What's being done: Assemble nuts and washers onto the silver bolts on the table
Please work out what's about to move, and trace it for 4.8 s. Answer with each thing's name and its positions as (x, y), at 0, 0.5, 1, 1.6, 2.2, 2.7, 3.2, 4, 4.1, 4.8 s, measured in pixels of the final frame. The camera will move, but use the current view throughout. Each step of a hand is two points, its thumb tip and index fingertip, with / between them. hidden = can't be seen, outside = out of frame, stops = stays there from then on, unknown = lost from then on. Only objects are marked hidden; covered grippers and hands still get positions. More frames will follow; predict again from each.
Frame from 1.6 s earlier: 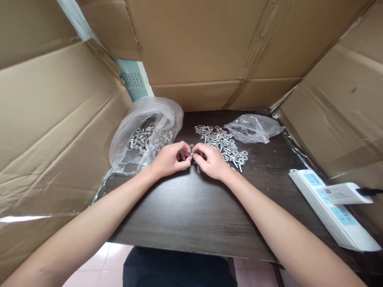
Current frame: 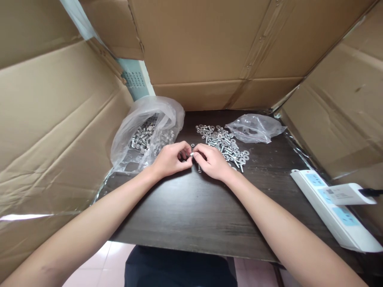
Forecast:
silver bolt with washer and nut: (191, 155) (191, 154) (192, 154) (192, 152) (151, 128) (149, 131) hidden hidden hidden hidden
left hand: (190, 159)/(190, 156) (190, 158)/(189, 155) (190, 158)/(190, 155) (193, 158)/(197, 147) (154, 128)/(151, 130) (152, 129)/(154, 121) (204, 179)/(202, 160) (182, 165)/(187, 160) (182, 163)/(187, 161) (191, 161)/(190, 158)
right hand: (195, 153)/(195, 158) (194, 153)/(193, 156) (194, 152)/(193, 157) (194, 152)/(197, 158) (215, 134)/(224, 154) (213, 136)/(218, 153) (207, 138)/(213, 153) (210, 137)/(215, 152) (207, 141)/(207, 149) (196, 150)/(195, 148)

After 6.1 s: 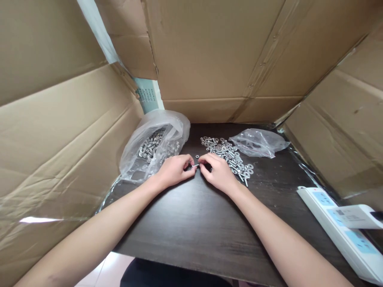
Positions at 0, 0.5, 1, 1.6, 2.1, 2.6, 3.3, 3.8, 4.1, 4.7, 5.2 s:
silver bolt: (195, 166) (194, 162) (187, 150) (193, 156) (195, 160) (197, 162) (195, 166) stops
flat silver washer: (199, 165) (197, 161) (189, 151) (192, 157) (194, 161) stops
left hand: (194, 169)/(192, 167) (195, 163)/(193, 163) (188, 152)/(187, 152) (192, 157)/(191, 157) (195, 162)/(192, 162) (194, 166)/(192, 165) (196, 166)/(193, 166) (195, 166)/(193, 167) (195, 166)/(193, 166) (195, 165)/(195, 162) (195, 164)/(195, 155)
right hand: (203, 164)/(199, 165) (202, 162)/(195, 160) (194, 169)/(193, 164) (199, 167)/(195, 165) (202, 165)/(198, 166) (203, 161)/(199, 162) (203, 162)/(199, 163) stops

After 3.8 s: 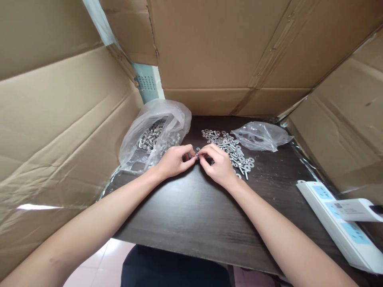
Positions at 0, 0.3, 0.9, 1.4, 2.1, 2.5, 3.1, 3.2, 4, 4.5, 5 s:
left hand: (195, 158)/(193, 159) (195, 158)/(193, 158) (195, 157)/(195, 154) (196, 156)/(196, 147) (196, 158)/(201, 142) (195, 155)/(199, 140) (194, 155)/(198, 140) (194, 154)/(197, 140) (194, 155)/(197, 140) (194, 155)/(198, 141) (196, 158)/(201, 148)

